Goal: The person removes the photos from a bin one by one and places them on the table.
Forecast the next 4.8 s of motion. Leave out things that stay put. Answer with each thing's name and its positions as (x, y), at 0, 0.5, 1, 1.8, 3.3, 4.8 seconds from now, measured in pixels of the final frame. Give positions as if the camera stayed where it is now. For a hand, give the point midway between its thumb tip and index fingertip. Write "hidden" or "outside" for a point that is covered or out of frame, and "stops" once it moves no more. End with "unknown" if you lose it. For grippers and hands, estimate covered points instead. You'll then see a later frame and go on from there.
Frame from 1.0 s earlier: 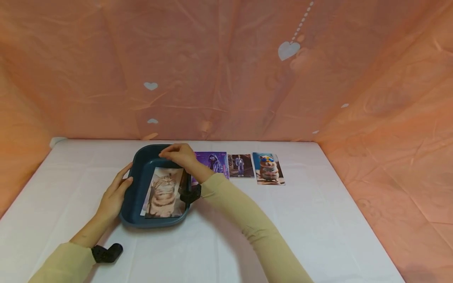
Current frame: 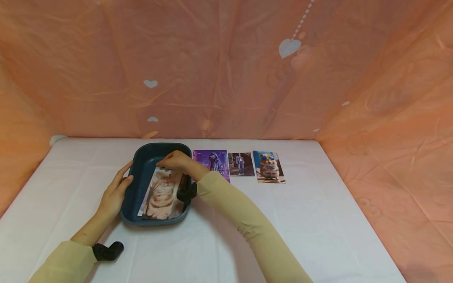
orange tabby cat photo: (163, 193) (163, 194) (162, 196) (162, 196) (160, 197) (187, 180)
right hand: (154, 167) (155, 168) (155, 170) (154, 172) (148, 175) (182, 153)

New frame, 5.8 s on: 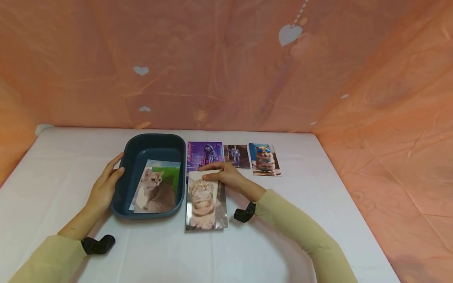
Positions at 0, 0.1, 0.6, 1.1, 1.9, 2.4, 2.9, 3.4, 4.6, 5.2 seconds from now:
orange tabby cat photo: (206, 200) (207, 203) (206, 209) (205, 211) (205, 215) (206, 218) stops
right hand: (198, 174) (198, 177) (197, 183) (200, 186) (204, 187) (205, 180) (189, 162) (167, 154) (147, 163) (149, 168)

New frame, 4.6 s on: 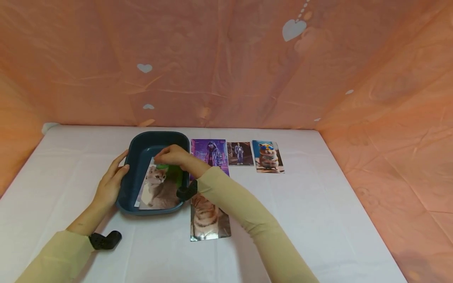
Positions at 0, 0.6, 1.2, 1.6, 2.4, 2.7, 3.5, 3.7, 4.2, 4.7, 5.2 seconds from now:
cat photo with green background: (161, 186) (161, 187) (158, 188) (157, 187) (160, 181) (169, 178) (201, 183) (209, 184) (226, 186) (242, 190) (250, 193)
right hand: (152, 161) (153, 166) (149, 169) (145, 168) (152, 155) (163, 153) (194, 158) (202, 160) (219, 164) (234, 168) (241, 172)

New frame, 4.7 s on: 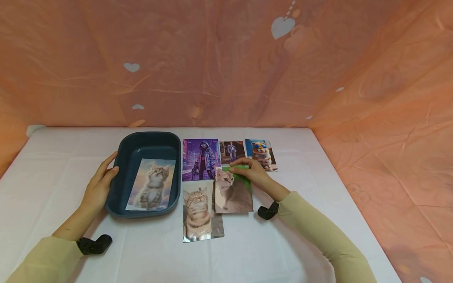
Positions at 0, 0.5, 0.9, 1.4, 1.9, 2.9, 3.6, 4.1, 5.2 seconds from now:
cat photo with green background: (234, 189) (241, 192) (243, 190) (241, 189) stops
right hand: (227, 168) (234, 171) (234, 170) (235, 169) (235, 170) (230, 157) (197, 156) (168, 153) (141, 148)

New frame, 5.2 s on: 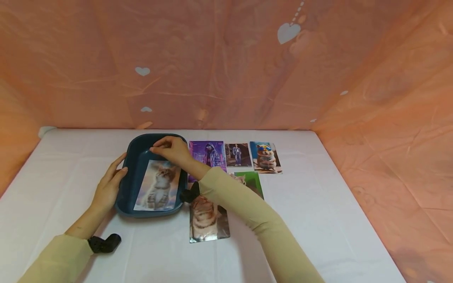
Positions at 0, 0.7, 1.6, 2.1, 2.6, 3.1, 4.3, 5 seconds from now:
pastel fluffy kitten photo: (159, 186) (158, 186) (156, 188) (156, 188) (155, 185) (152, 184) (196, 179) (222, 177)
right hand: (149, 149) (149, 161) (144, 166) (152, 168) (150, 164) (149, 157) (187, 153) (213, 153)

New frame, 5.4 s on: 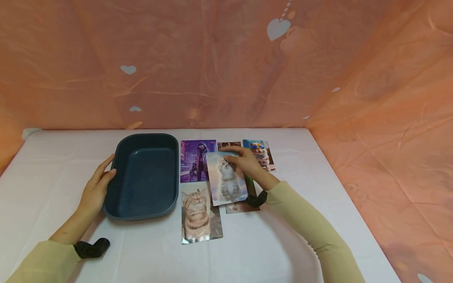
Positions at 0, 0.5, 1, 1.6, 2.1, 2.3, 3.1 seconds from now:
pastel fluffy kitten photo: (226, 178) (244, 182) (259, 188) (272, 192) stops
right hand: (219, 154) (236, 158) (250, 164) (263, 170) (265, 171) (265, 172) (269, 172)

